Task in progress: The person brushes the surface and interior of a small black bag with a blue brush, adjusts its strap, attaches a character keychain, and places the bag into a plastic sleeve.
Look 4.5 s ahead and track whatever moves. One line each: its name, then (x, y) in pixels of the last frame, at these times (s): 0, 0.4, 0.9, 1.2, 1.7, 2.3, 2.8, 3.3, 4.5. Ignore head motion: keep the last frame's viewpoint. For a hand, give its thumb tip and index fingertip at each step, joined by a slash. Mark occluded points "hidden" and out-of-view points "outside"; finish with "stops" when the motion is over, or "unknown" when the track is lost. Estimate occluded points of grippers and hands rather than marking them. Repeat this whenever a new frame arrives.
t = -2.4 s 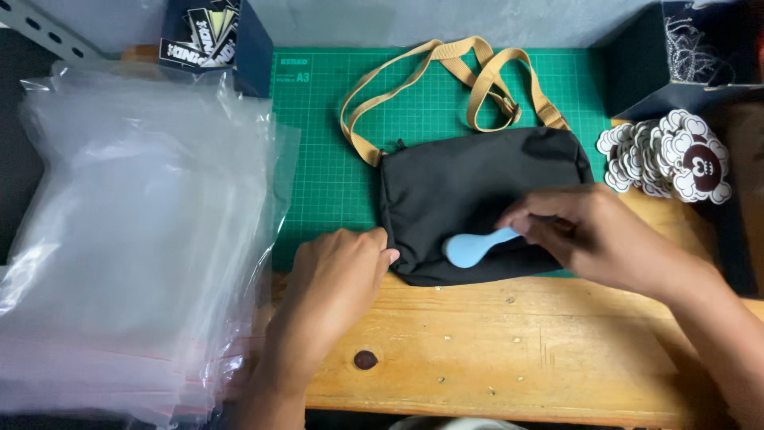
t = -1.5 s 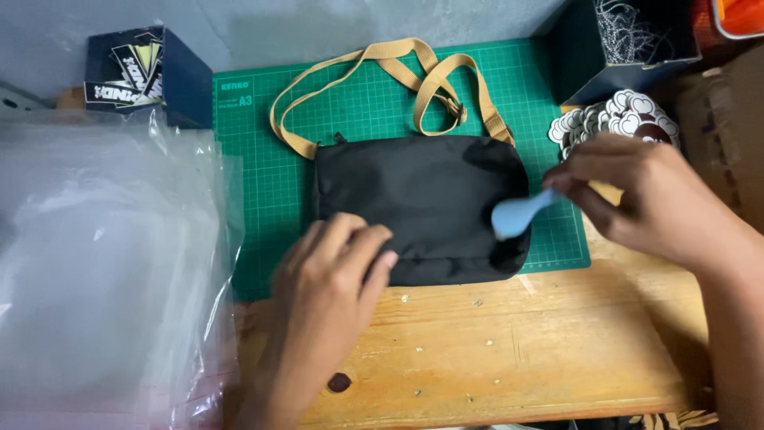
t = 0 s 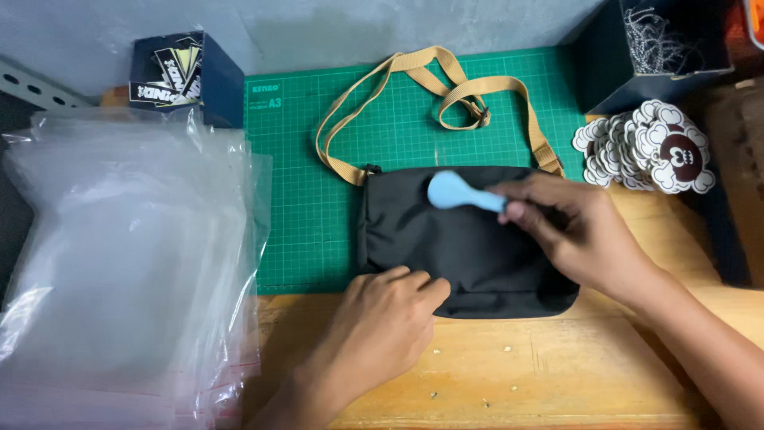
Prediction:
black bag with tan strap: (468, 241) (464, 241) (469, 240) (470, 238) (456, 233) (457, 235) (444, 239) (448, 250) (356, 219)
light blue brush: (473, 197) (444, 183) (566, 200) (576, 158) (584, 164) (558, 200) (385, 179) (399, 245) (564, 77)
left hand: (419, 317)/(426, 310) (460, 310)/(425, 273) (438, 296)/(413, 267) (425, 303)/(412, 266) (412, 299)/(402, 265) (387, 273)/(354, 278) (381, 300)/(320, 320) (370, 309)/(334, 313) (271, 231)/(246, 263)
right hand: (505, 208)/(487, 198) (474, 199)/(454, 176) (628, 198)/(584, 188) (627, 163)/(608, 178) (636, 162)/(600, 148) (618, 183)/(566, 188) (432, 188)/(425, 201) (427, 236)/(401, 236) (586, 106)/(570, 77)

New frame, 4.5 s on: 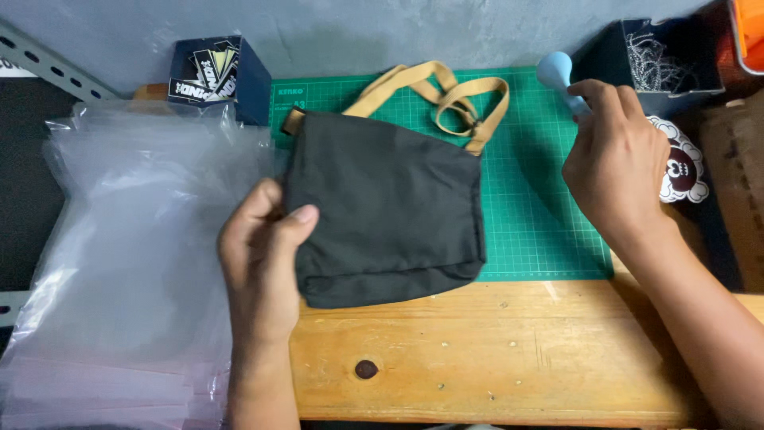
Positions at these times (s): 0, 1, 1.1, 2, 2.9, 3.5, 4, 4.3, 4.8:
black bag with tan strap: (384, 205) (484, 249) (472, 246) (414, 238) (448, 294) (446, 318) (437, 311) (437, 308) (461, 293)
light blue brush: (569, 93) (548, 130) stops
left hand: (308, 212)/(284, 240) (478, 270)/(475, 255) (456, 262)/(453, 214) (470, 272)/(474, 237) (425, 242)/(383, 268) (490, 236)/(467, 144) (336, 194)/(323, 205) (301, 175)/(263, 198) (405, 221)/(393, 200)
right hand: (590, 119)/(576, 92) (486, 188)/(470, 162) (479, 184)/(470, 182) (483, 189)/(473, 207) (629, 101)/(619, 117) (639, 204)/(541, 222) (571, 157)/(569, 159) (560, 175)/(532, 134) (488, 218)/(468, 172)

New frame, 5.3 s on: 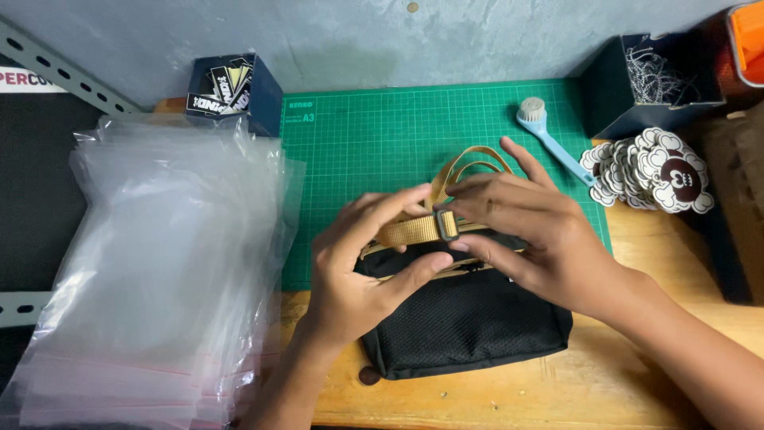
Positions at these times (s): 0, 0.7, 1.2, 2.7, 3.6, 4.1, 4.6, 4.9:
black bag with tan strap: (466, 301) (462, 303) (459, 303) (447, 278) (452, 286) (457, 293) stops
left hand: (447, 254)/(425, 191) (444, 248)/(423, 215) (454, 259)/(430, 224) (378, 209)/(348, 184) (242, 179)/(202, 172) (198, 189)/(175, 184) (234, 182)/(220, 173) (230, 185)/(216, 180)
right hand: (458, 245)/(445, 219) (476, 219)/(472, 221) (471, 235)/(468, 232) (514, 152)/(540, 155) (492, 269)/(500, 263) (495, 276)/(509, 274) (544, 200)/(544, 214) (526, 213)/(539, 219)

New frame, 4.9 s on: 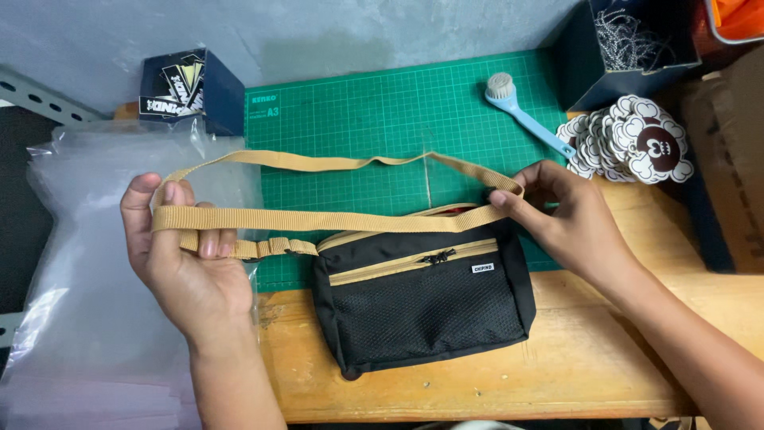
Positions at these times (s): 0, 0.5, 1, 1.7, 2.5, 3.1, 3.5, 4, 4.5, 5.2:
black bag with tan strap: (423, 290) (415, 289) (416, 289) (411, 289) (410, 296) (438, 292) (447, 302) (457, 289) stops
left hand: (174, 193)/(158, 188) (153, 195)/(145, 190) (205, 196)/(158, 193) (199, 208)/(149, 185) (196, 218)/(175, 190) (170, 203)/(151, 201) (210, 179)/(232, 173) (260, 226)/(274, 186) (242, 216)/(230, 231) (293, 197)/(268, 128)
right hand: (496, 196)/(510, 200) (531, 188)/(503, 159) (574, 160)/(568, 121) (616, 150)/(599, 131) (468, 237)/(465, 177) (528, 220)/(535, 221) (552, 174)/(559, 200) (559, 170)/(538, 172) (562, 174)/(557, 176) (542, 188)/(539, 179)

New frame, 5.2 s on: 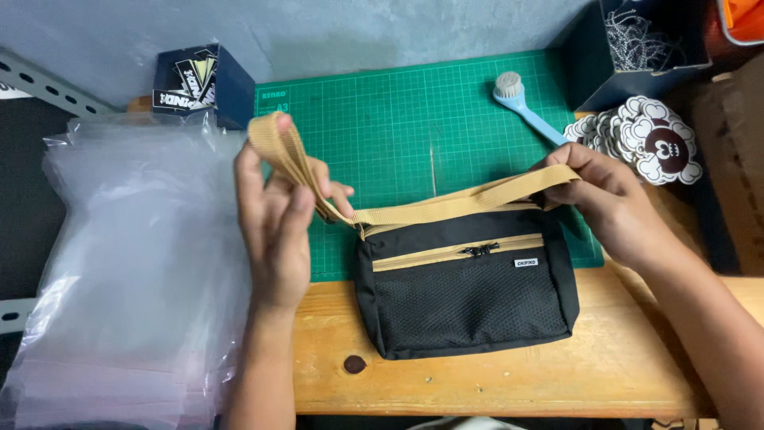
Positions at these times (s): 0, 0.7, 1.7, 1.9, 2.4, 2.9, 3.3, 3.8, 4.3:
black bag with tan strap: (466, 281) (458, 274) (457, 273) (457, 274) (456, 275) (459, 274) (455, 276) (461, 257) (464, 247)
left hand: (305, 191)/(281, 124) (426, 194)/(439, 108) (466, 203)/(430, 149) (433, 189)/(431, 161) (429, 178)/(433, 141) (418, 198)/(405, 161) (418, 189)/(410, 129) (427, 215)/(424, 195) (434, 200)/(436, 201)
right hand: (550, 189)/(547, 180) (499, 125)/(486, 130) (498, 154)/(495, 150) (502, 152)/(485, 145) (469, 157)/(448, 152) (435, 181)/(396, 145) (442, 169)/(450, 176) (470, 137)/(482, 136) (478, 203)/(461, 203)

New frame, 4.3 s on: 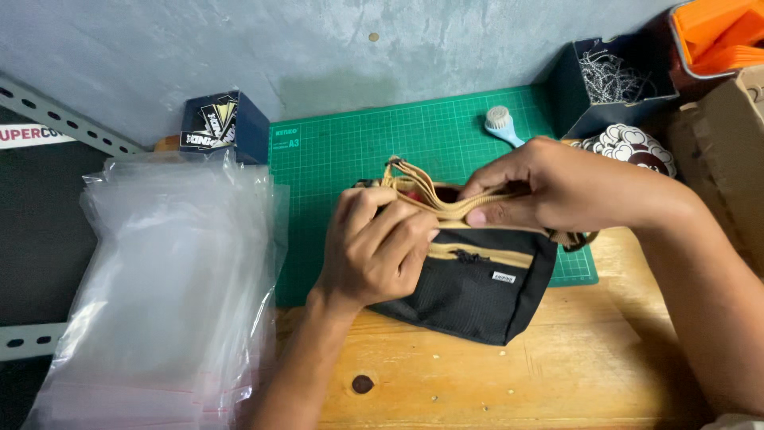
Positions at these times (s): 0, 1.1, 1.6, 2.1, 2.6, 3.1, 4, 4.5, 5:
black bag with tan strap: (460, 265) (426, 249) (431, 269) (432, 252) (442, 261) (440, 262) (451, 263) (474, 260) (472, 264)
bear character tag: (646, 162) (646, 162) (646, 162) (646, 162) (646, 162) (646, 162) (646, 162) (655, 138) (663, 145)
left hand: (430, 223)/(432, 224) (376, 236)/(387, 235) (382, 219)/(387, 212) (380, 192)/(354, 212) (384, 192)/(363, 215) (455, 242)/(435, 223) (439, 236)/(434, 233) (466, 234)/(458, 237) (468, 242)/(464, 242)
right hand: (471, 225)/(457, 226) (521, 188)/(486, 175) (469, 242)/(501, 234) (474, 189)/(453, 170) (472, 192)/(456, 196) (474, 200)/(453, 189) (530, 188)/(521, 166) (660, 181)/(632, 130) (669, 196)/(633, 120)

